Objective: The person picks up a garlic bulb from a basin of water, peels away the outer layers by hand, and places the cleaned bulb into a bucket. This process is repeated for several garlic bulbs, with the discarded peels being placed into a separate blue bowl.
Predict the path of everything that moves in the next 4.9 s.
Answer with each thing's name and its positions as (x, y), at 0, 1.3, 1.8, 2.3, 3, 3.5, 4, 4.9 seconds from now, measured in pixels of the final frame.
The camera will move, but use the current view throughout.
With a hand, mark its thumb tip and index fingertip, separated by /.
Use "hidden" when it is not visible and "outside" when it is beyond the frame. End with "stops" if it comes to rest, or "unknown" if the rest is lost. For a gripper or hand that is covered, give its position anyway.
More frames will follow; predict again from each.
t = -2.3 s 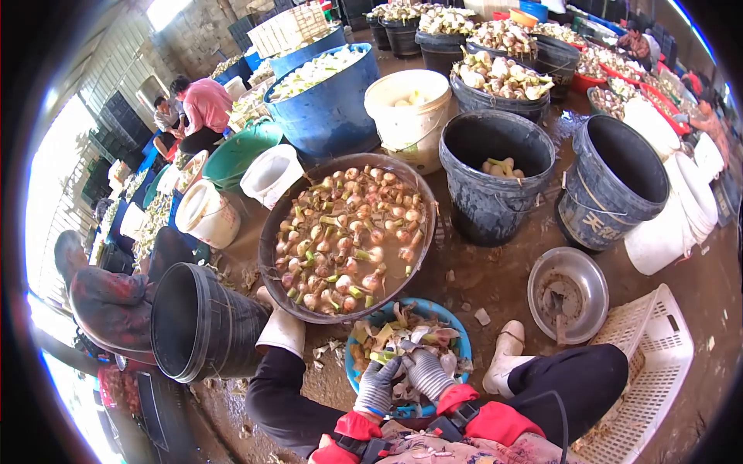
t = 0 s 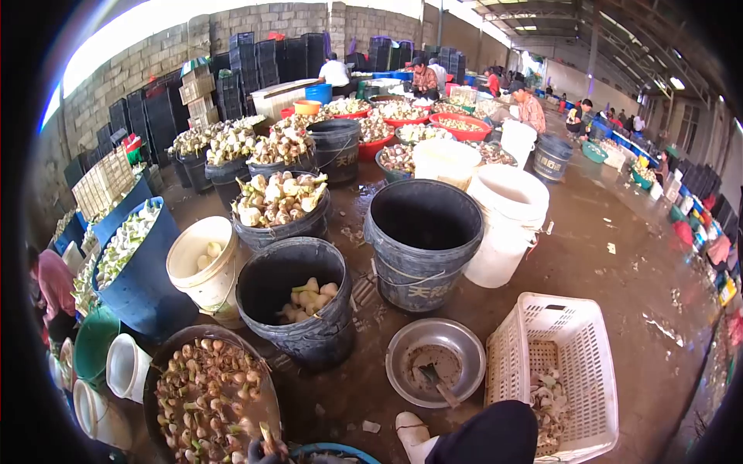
garlic bulb: (271, 447) hidden hidden hidden outside outside hidden hidden
garlic bulb: (264, 450) (264, 450) (264, 450) (264, 450) (264, 450) (264, 450) (268, 459) outside

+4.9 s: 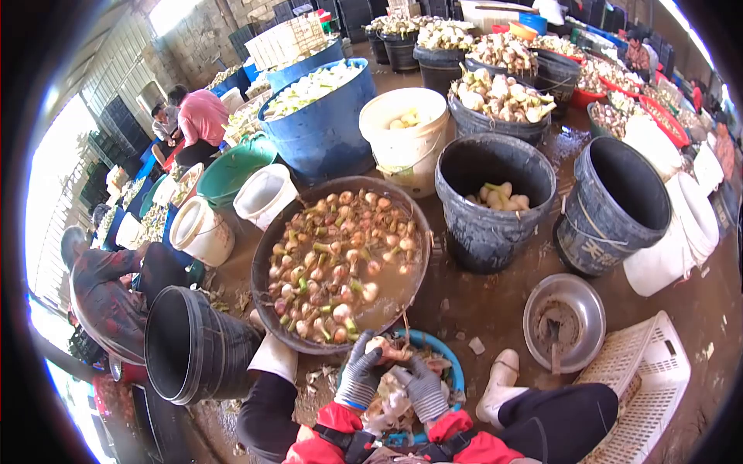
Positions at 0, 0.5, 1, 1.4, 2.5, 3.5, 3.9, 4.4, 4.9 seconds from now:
garlic bulb: (381, 349) (394, 390) (387, 392) (389, 379) (380, 394) (376, 402) (368, 404) (349, 397) (378, 392)
left hand: (375, 351)/(372, 333) (410, 402)/(384, 383) (377, 400)/(381, 381) (366, 387)/(385, 384) (373, 386)/(370, 374) (390, 408)/(368, 381) (376, 404)/(362, 393) (332, 386)/(349, 389) (367, 392)/(369, 382)
right hand: (396, 371)/(400, 358) (405, 382)/(405, 364) (401, 388)/(399, 374) (407, 396)/(395, 382) (391, 413)/(386, 392) (387, 400)/(383, 386) (386, 399)/(383, 382) (412, 386)/(407, 368) (394, 390)/(394, 375)

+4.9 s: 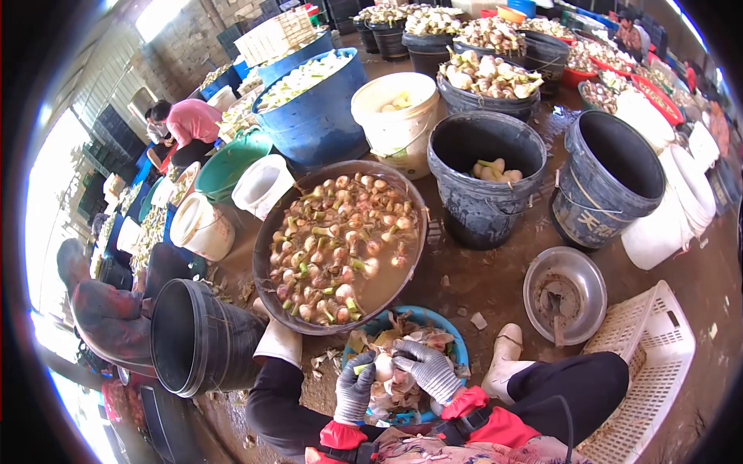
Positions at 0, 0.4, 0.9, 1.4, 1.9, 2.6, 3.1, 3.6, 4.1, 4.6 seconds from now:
garlic bulb: (381, 367) (392, 363) (360, 352) (487, 143) hidden hidden hidden hidden hidden hidden
garlic bulb: (398, 260) (398, 260) (398, 260) (401, 261) (402, 261) (397, 363) (387, 368) (388, 362) (373, 359) (383, 384)
left hand: (370, 365)/(372, 356) (393, 377)/(394, 360) (339, 350)/(356, 343) (360, 185)/(381, 181) (409, 265)/(399, 258) (411, 375)/(394, 352) (366, 362)/(385, 356) (387, 366)/(386, 349) (373, 356)/(371, 348) (365, 374)/(380, 366)
right hand: (396, 362)/(396, 348) (407, 356)/(402, 339) (415, 354)/(407, 346) (405, 360)/(398, 350) (409, 335)/(400, 330) (404, 356)/(405, 337) (407, 361)/(401, 345) (404, 357)/(402, 346) (391, 367)/(388, 354) (431, 340)/(426, 335)

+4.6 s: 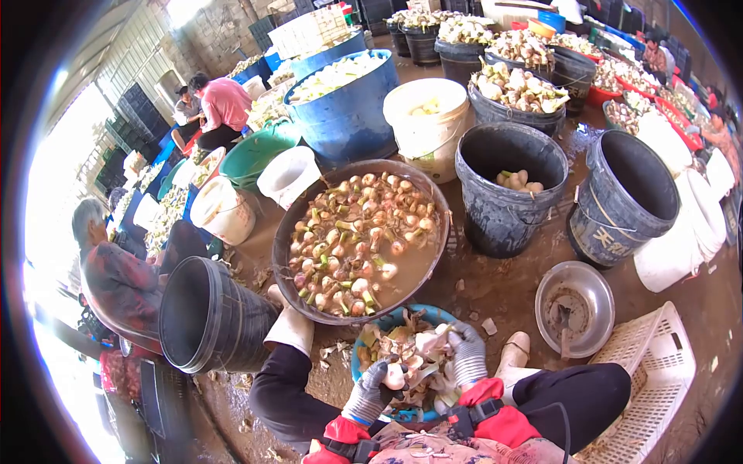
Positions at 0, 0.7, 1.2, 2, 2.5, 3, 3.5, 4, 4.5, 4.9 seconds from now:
garlic bulb: (394, 376) (394, 366) (368, 363) (394, 359) (397, 362) (371, 368) (393, 358) (380, 359) (413, 307) (519, 151)
left hand: (378, 364)/(392, 358) (386, 356)/(389, 354) (346, 353)/(361, 351) (398, 370)/(387, 347) (405, 371)/(396, 354) (352, 354)/(375, 348) (404, 369)/(399, 356) (363, 349)/(380, 343) (428, 294)/(429, 291) (413, 216)/(411, 215)
right hand: (445, 337)/(441, 331) (408, 361)/(405, 350) (421, 360)/(416, 346) (417, 347)/(415, 336) (409, 357)/(408, 340) (422, 355)/(418, 344) (413, 356)/(414, 341) (428, 345)/(425, 335) (428, 349)/(423, 340) (427, 339)/(420, 331)

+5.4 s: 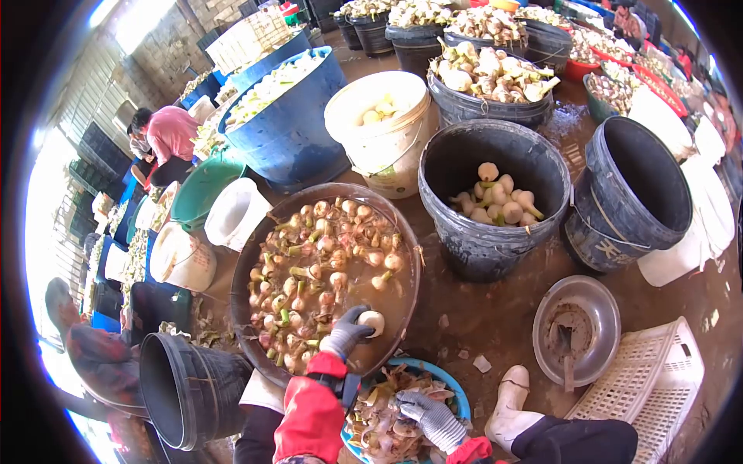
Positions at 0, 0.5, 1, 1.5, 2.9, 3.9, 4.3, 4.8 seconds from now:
garlic bulb: (370, 322) (385, 434) (384, 441) (379, 451) (356, 463) (355, 359) hidden hidden
garlic bulb: hidden hidden (346, 396) (346, 396) (346, 396) (346, 396) (346, 396) (385, 328)
left hand: (373, 331)/(366, 310) (394, 450)/(379, 420) (382, 459)/(364, 427) (373, 463)/(367, 441) (308, 457)/(353, 438) (363, 365)/(348, 348) (339, 257)/(347, 257) (392, 326)/(382, 314)
right hand: (407, 407)/(399, 400) (400, 426)/(401, 407) (399, 438)/(396, 421) (391, 447)/(388, 435) (421, 418)/(416, 411) (405, 431)/(400, 418) (401, 424)/(400, 411) (396, 421)/(393, 415)

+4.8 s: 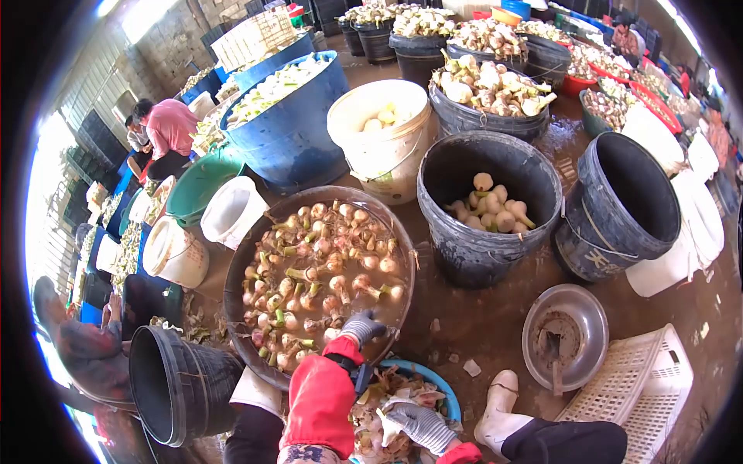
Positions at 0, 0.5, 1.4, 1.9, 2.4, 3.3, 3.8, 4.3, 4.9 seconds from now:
garlic bulb: (378, 329) (356, 418) (377, 443) (385, 448) (353, 450) (369, 448) (372, 447) (365, 443) outside
left hand: (386, 327)/(375, 316) (333, 408)/(350, 398) (356, 444)/(364, 428) (403, 454)/(384, 440) (334, 451)/(345, 436) (339, 434)/(366, 427) (311, 412)/(332, 402) (371, 439)/(361, 418) outside/(369, 455)
right hand: (390, 420)/(386, 413) (392, 423)/(396, 417) (391, 435)/(389, 417) (396, 430)/(390, 414) (400, 437)/(397, 418) (382, 446)/(385, 423) (381, 455)/(378, 443) (374, 463)/(371, 450) (423, 424)/(423, 415)

